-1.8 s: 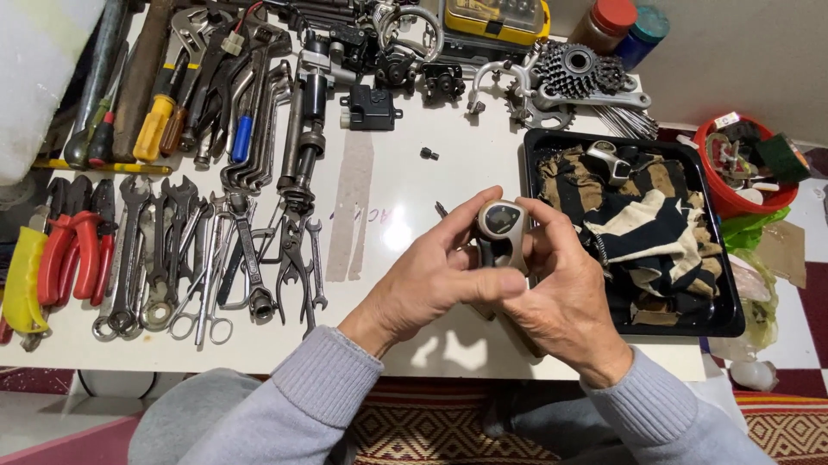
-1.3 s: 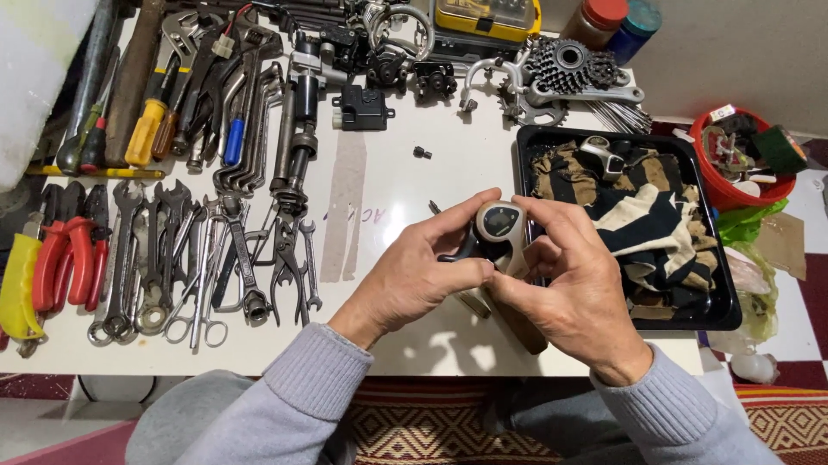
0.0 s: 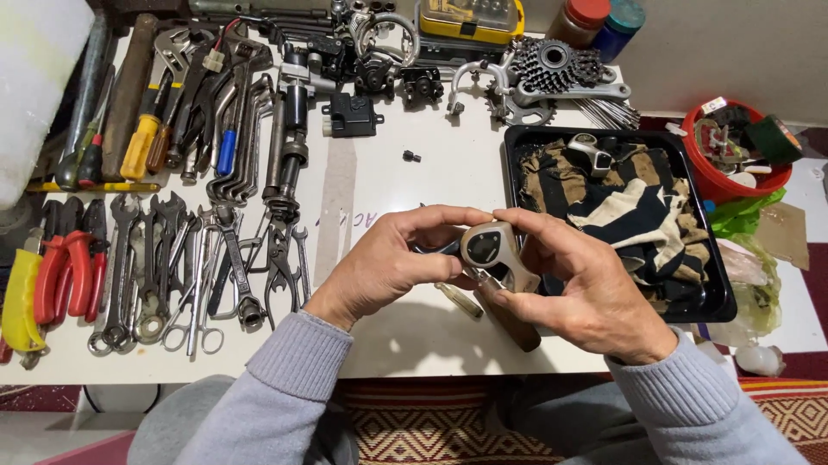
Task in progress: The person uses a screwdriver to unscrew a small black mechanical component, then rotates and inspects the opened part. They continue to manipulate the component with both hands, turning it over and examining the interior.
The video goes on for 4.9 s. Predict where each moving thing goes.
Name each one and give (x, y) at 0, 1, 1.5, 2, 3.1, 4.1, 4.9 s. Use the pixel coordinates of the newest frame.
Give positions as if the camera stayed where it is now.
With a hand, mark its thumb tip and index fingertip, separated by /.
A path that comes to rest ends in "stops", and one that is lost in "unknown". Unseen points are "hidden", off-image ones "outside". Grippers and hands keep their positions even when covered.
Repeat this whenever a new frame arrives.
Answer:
silver and black bicycle gear shifter: (494, 253) (498, 239) (489, 239) (499, 245) (516, 231) (498, 247) (500, 248)
left hand: (465, 271)/(489, 223) (480, 259)/(481, 201) (487, 250)/(460, 201) (490, 256)/(460, 206) (484, 263)/(486, 204) (522, 317)/(499, 205) (495, 264)/(492, 223)
right hand: (494, 299)/(494, 218) (502, 286)/(492, 210) (493, 285)/(484, 212) (504, 293)/(477, 221) (491, 280)/(504, 197) (484, 321)/(504, 196) (505, 268)/(503, 198)

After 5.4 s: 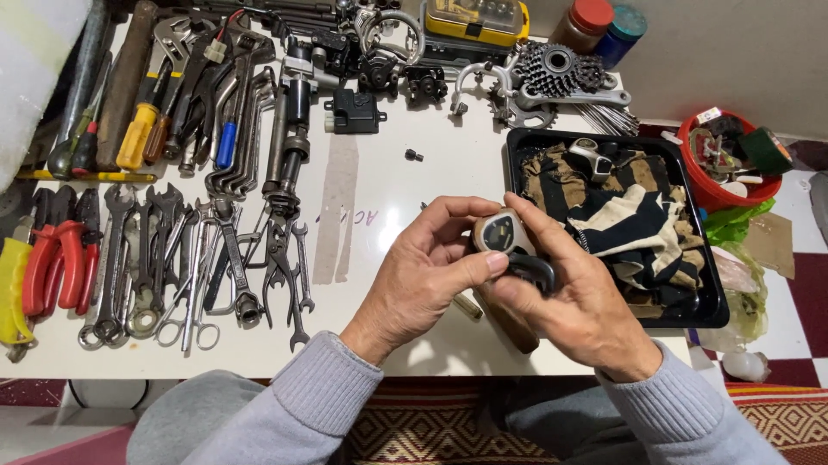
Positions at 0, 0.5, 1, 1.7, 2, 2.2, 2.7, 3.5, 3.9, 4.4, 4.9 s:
silver and black bicycle gear shifter: (505, 243) (501, 239) (502, 241) (506, 248) (499, 243) (507, 243) (509, 258) (514, 262) (516, 252) (514, 239) (525, 235)
left hand: (500, 260)/(495, 214) (495, 252)/(493, 208) (494, 253)/(496, 210) (500, 255)/(502, 217) (495, 250)/(497, 210) (525, 302)/(503, 203) (498, 299)/(503, 224) (493, 265)/(498, 219) (499, 261)/(499, 221) (517, 272)/(489, 206) (502, 265)/(511, 204)
right hand: (501, 285)/(510, 195) (538, 287)/(513, 205) (523, 302)/(512, 204) (477, 323)/(507, 208) (497, 299)/(504, 206) (509, 277)/(515, 205) (515, 294)/(509, 217) (519, 300)/(509, 235) (514, 289)/(516, 224) (508, 270)/(532, 212) (519, 274)/(536, 208)

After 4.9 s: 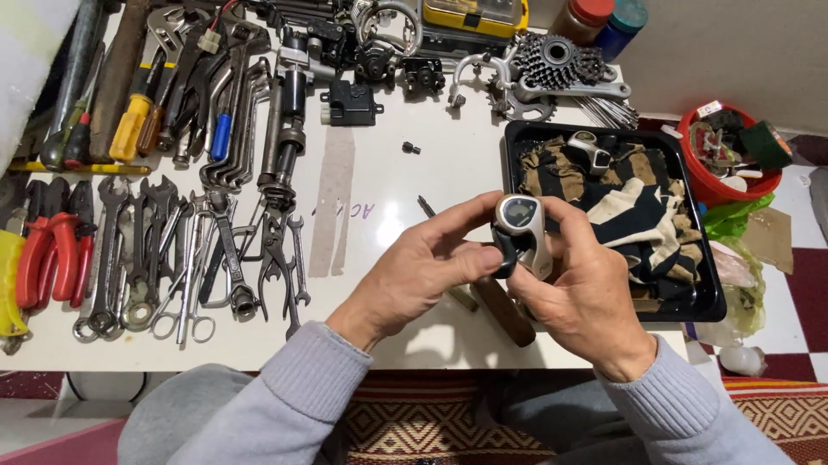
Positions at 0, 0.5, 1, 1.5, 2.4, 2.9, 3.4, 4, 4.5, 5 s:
silver and black bicycle gear shifter: (520, 229) (515, 236) (502, 238) (505, 239) (523, 244) (531, 253) (541, 246) (527, 241) (505, 244) (488, 229)
left hand: (496, 259)/(507, 197) (530, 284)/(510, 196) (540, 306)/(487, 201) (530, 297)/(507, 217) (506, 299)/(513, 213) (497, 288)/(515, 233) (481, 235)/(518, 226) (503, 291)/(519, 205) (529, 306)/(510, 215) (464, 222)/(484, 190)
right hand: (514, 269)/(532, 202) (499, 282)/(533, 208) (494, 280)/(524, 208) (524, 289)/(520, 207) (521, 277)/(522, 207) (537, 291)/(522, 222) (540, 285)/(526, 213) (526, 276)/(550, 200) (491, 294)/(534, 209) (472, 267)/(492, 199)

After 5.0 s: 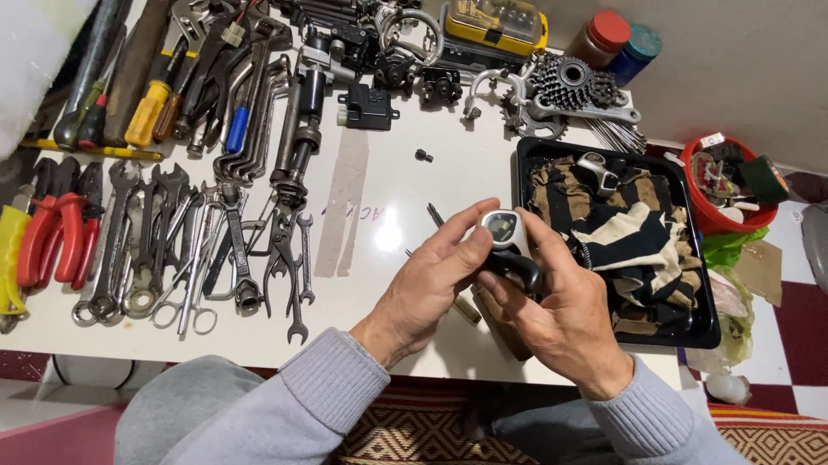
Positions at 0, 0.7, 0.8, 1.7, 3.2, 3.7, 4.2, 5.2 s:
silver and black bicycle gear shifter: (505, 242) (461, 211) (459, 214) (458, 222) (426, 226) (419, 215) stops
large wooden-handled screwdriver: (536, 322) (536, 322) (536, 322) (536, 322) (527, 242) (547, 253) (542, 285) (491, 268)
left hand: (484, 233)/(501, 203) (439, 188)/(462, 184) (442, 191)/(464, 186) (440, 199)/(469, 191) (405, 178)/(431, 206) (394, 161)/(438, 192) (394, 161)/(439, 185) (398, 160)/(445, 188)

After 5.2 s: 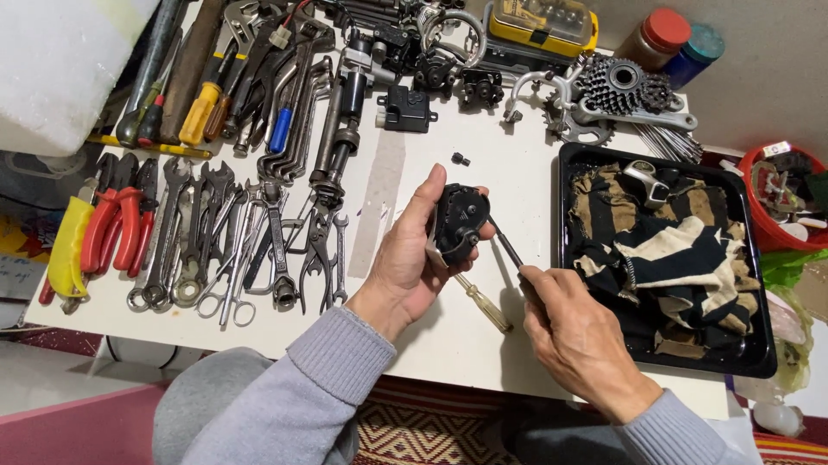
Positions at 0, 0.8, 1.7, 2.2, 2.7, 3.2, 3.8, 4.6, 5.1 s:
large wooden-handled screwdriver: (528, 278) (579, 249) (577, 267) (576, 269) (588, 260) (599, 291) (601, 311) (611, 322) (613, 326)
left hand: (439, 164)/(485, 194) (440, 172)/(465, 179) (491, 231)/(464, 183) (482, 229)/(469, 182) (474, 207)/(450, 185) (433, 162)/(462, 190) (443, 164)/(468, 178) (454, 178)/(476, 162) (448, 180)/(480, 163)
right hand: (529, 307)/(524, 270) (601, 272)/(584, 239) (594, 290)/(578, 259) (594, 295)/(577, 262) (612, 281)/(586, 249) (625, 324)/(598, 278) (627, 348)/(600, 299) (655, 340)/(598, 316) (662, 343)/(597, 322)

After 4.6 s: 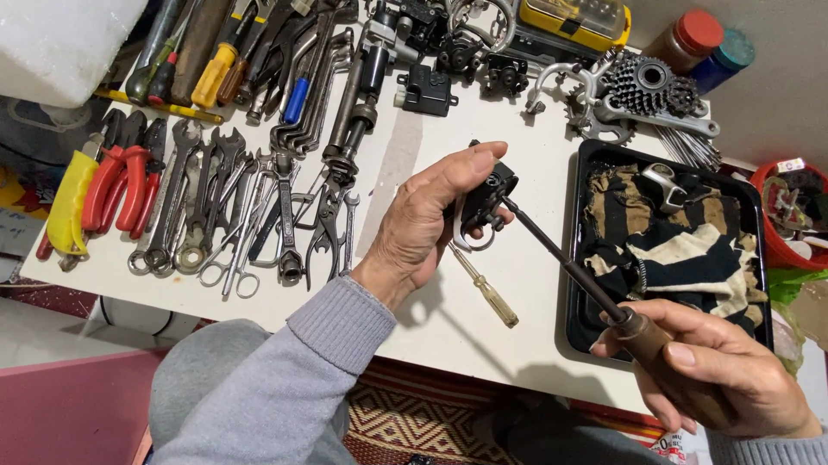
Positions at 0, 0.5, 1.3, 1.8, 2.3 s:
large wooden-handled screwdriver: (627, 323) (631, 327) (622, 316) (607, 294) (536, 290)
left hand: (486, 161)/(505, 148) (480, 163)/(510, 150) (496, 168)/(515, 141) (509, 212)/(496, 162) (512, 221)/(490, 183)
right hand: (671, 345)/(612, 317) (681, 348)/(612, 322) (645, 349)/(617, 300) (620, 324)/(603, 288) (529, 324)/(540, 276)

